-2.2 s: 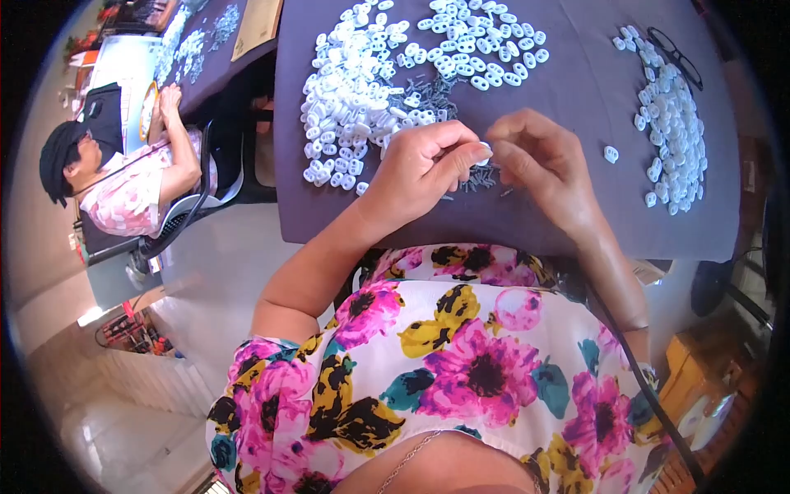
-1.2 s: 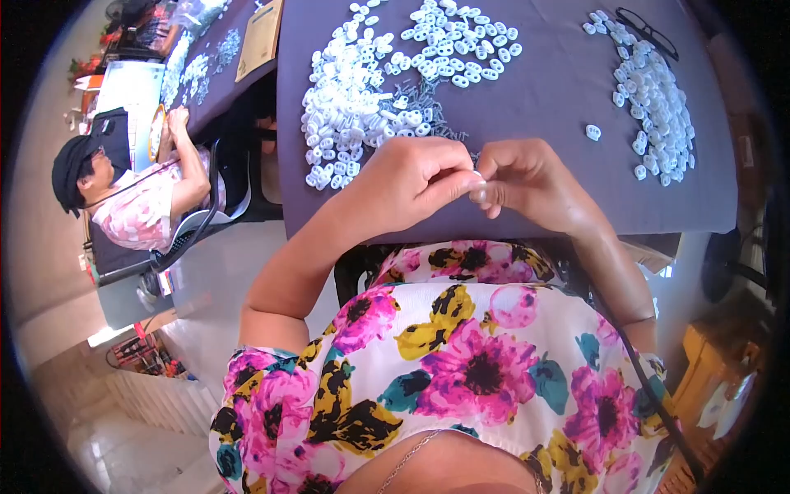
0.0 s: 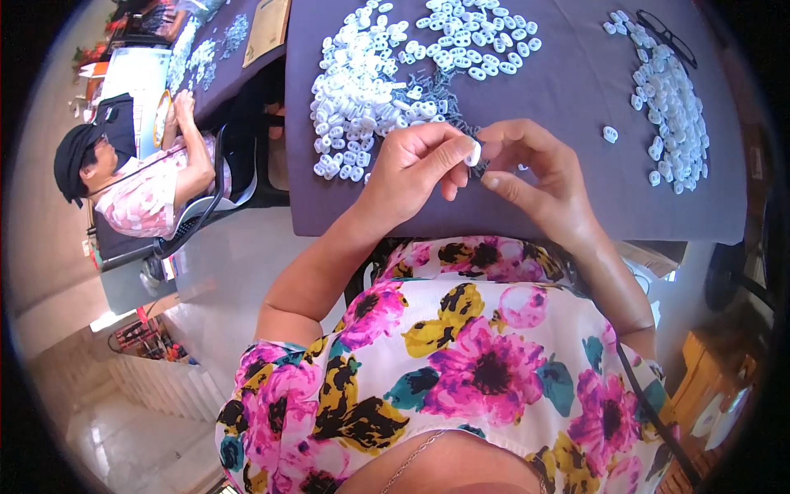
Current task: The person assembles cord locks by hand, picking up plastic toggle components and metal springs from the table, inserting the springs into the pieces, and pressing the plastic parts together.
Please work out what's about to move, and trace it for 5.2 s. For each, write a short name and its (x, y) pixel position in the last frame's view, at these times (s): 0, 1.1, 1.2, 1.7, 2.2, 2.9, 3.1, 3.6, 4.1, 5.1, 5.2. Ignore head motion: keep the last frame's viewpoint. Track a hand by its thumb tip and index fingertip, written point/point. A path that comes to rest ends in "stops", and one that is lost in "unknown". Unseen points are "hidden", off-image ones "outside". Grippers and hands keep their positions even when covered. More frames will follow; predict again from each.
white oval cord lock housing: (473, 153) (435, 192) (400, 192) (346, 29) (334, 23) (434, 51) (439, 54) (433, 57) (428, 108) (477, 130) (488, 139)
small white cord lock plunger: (522, 167) (522, 167) (522, 167) (522, 167) (522, 167) (514, 146) (511, 141) (506, 130) (513, 130) stops
left hand: (468, 140)/(475, 159) (434, 190)/(437, 188) (409, 187)/(415, 186) (350, 33)/(355, 40) (343, 18)/(342, 27) (432, 53)/(430, 44) (433, 68)/(432, 56) (435, 64)/(429, 55) (434, 113)/(428, 112) (472, 139)/(483, 126) (488, 150)/(495, 137)
right hand: (489, 174)/(487, 147) outside outside outside (577, 180)/(573, 160) (523, 144)/(524, 133) (516, 144)/(515, 137) (521, 137)/(515, 123) (515, 111)/(497, 90) (539, 103)/(538, 99) (554, 125)/(552, 119)

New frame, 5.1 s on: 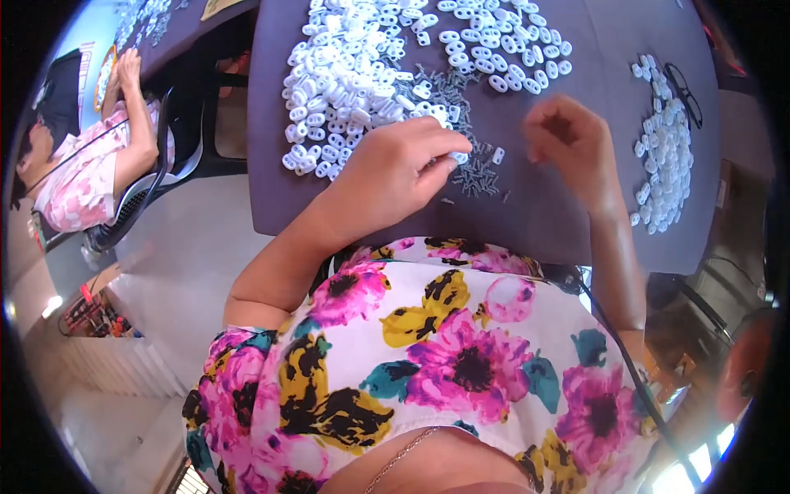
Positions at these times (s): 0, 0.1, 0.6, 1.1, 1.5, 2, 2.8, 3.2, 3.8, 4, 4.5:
white oval cord lock housing: (459, 157) (467, 166) hidden hidden hidden hidden (477, 176) stops
small metal spring: hidden hidden hidden hidden hidden (503, 163) (507, 141) (505, 153) (500, 151) (498, 151) (493, 150)
left hand: (447, 160)/(463, 147) (462, 173)/(473, 159) (487, 164)/(494, 149) (489, 170)/(506, 152) (485, 165)/(502, 150) (483, 163)/(501, 148) (489, 143)/(496, 136) (488, 144)/(494, 143) (481, 160)/(494, 150) (484, 160)/(496, 151) (464, 146)/(473, 120)
right hand: (529, 129)/(528, 124) (538, 155)/(536, 147) (529, 168)/(528, 159) (516, 172)/(516, 160) (511, 171)/(516, 161) (510, 171)/(516, 159) (512, 166)/(520, 140) (515, 164)/(526, 160) (506, 168)/(506, 155) (504, 166)/(506, 159) (509, 158)/(511, 151)

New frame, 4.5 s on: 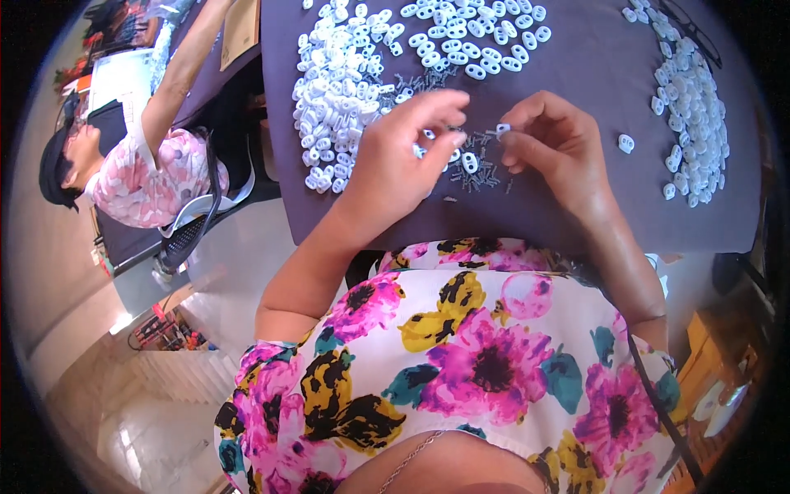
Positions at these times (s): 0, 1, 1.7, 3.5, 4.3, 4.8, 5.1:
white oval cord lock housing: (470, 162) (478, 140) (473, 133) (485, 137) (494, 158) (507, 187) (519, 186)
left hand: (457, 135)/(459, 107) (477, 149)/(482, 128) (474, 147)/(471, 121) (483, 154)/(485, 127) (489, 159)/(494, 114) (503, 184)/(512, 154) (509, 187)/(520, 157)
right hand: (509, 137)/(509, 130) (506, 132)/(496, 119) (502, 140)/(496, 129) unknown

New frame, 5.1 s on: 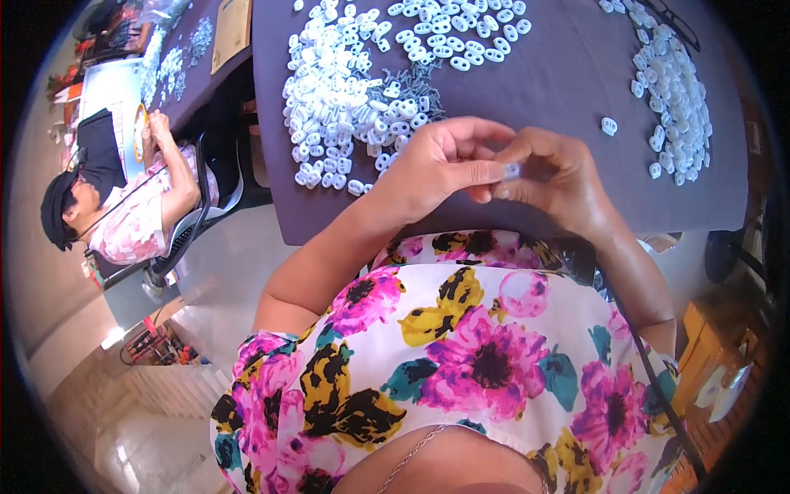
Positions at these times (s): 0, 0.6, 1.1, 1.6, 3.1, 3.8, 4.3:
white oval cord lock housing: (510, 170) (582, 140) (634, 119) stops
small white cord lock plunger: hidden hidden (380, 84) (374, 98) (412, 132) (433, 139) (442, 142)
left hand: (501, 172)/(510, 144) (385, 87)/(382, 78) (377, 86)/(377, 71) (367, 98)/(369, 93) (405, 137)/(411, 126) (425, 142)/(437, 124) (438, 146)/(446, 128)
right hand: (503, 189)/(505, 172) (576, 122)/(571, 108) (505, 146)/(507, 141) (465, 99)/(465, 94) (485, 103)/(487, 97) (465, 128)/(464, 124) (468, 140)/(460, 132)

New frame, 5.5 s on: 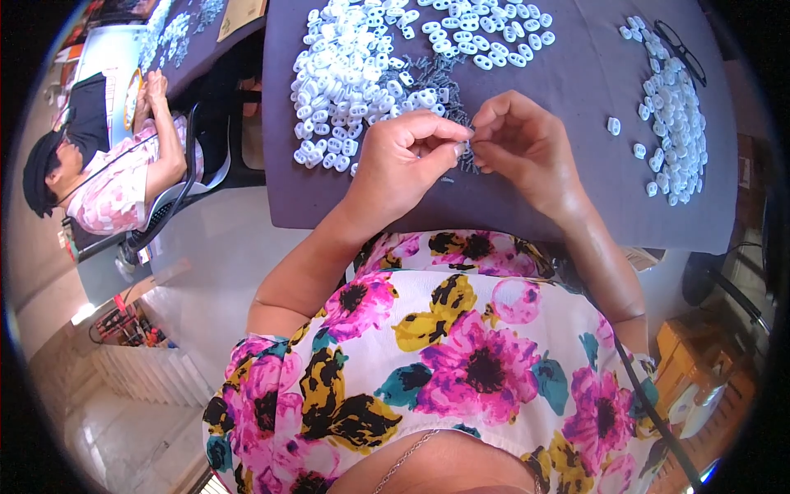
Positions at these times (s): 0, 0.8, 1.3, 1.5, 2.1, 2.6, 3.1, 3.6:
small white cord lock plunger: (462, 146) (484, 125) (509, 103) (520, 87) (525, 87) (512, 94) (520, 94) (516, 102)
small metal spring: (469, 143) (485, 116) (505, 94) (513, 81) (516, 85) (502, 96) (507, 94) (505, 104)
white oval cord lock housing: hidden hidden hidden hidden hidden (455, 76) (461, 76) (483, 97)
left hand: (453, 150)/(466, 137) (467, 124)/(473, 119) (465, 94)/(469, 92) (437, 57)/(436, 42) (432, 55)/(431, 47) (452, 77)/(450, 77) (454, 77)/(464, 60) (476, 100)/(491, 84)
right hand: (479, 148)/(479, 125) (487, 138)/(489, 127) (514, 103)/(512, 100) (525, 88)/(525, 84) (526, 87)/(519, 85) (515, 97)/(506, 90) (524, 94)/(514, 91) (519, 105)/(511, 97)

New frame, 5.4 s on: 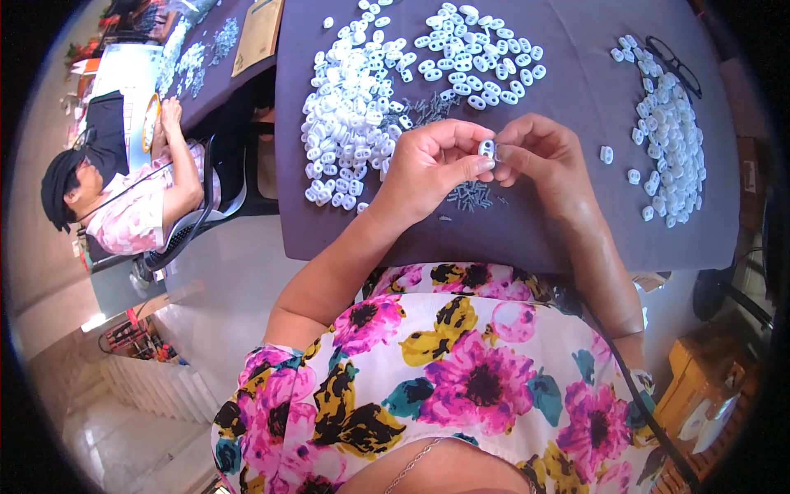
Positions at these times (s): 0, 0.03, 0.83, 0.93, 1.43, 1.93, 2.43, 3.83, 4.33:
white oval cord lock housing: (486, 151) (488, 151) (482, 179) (486, 176) (486, 187) (489, 215) (491, 193) hidden hidden
small white cord lock plunger: hidden hidden hidden hidden hidden hidden hidden (422, 129) (435, 163)
left hand: (484, 160)/(490, 138) (484, 160)/(491, 138) (474, 181)/(485, 138) (477, 183)/(490, 141) (475, 189)/(490, 154) (485, 217)/(500, 181) (466, 152)/(490, 146) (422, 127)/(422, 126) (433, 167)/(441, 158)
right hand: (503, 149)/(501, 144) (503, 149)/(501, 143) (493, 196)/(473, 161) (493, 200)/(471, 163) (492, 209)/(481, 184) (485, 230)/(488, 215) (490, 209)/(492, 190) (503, 163)/(503, 155) (505, 145)/(506, 136)

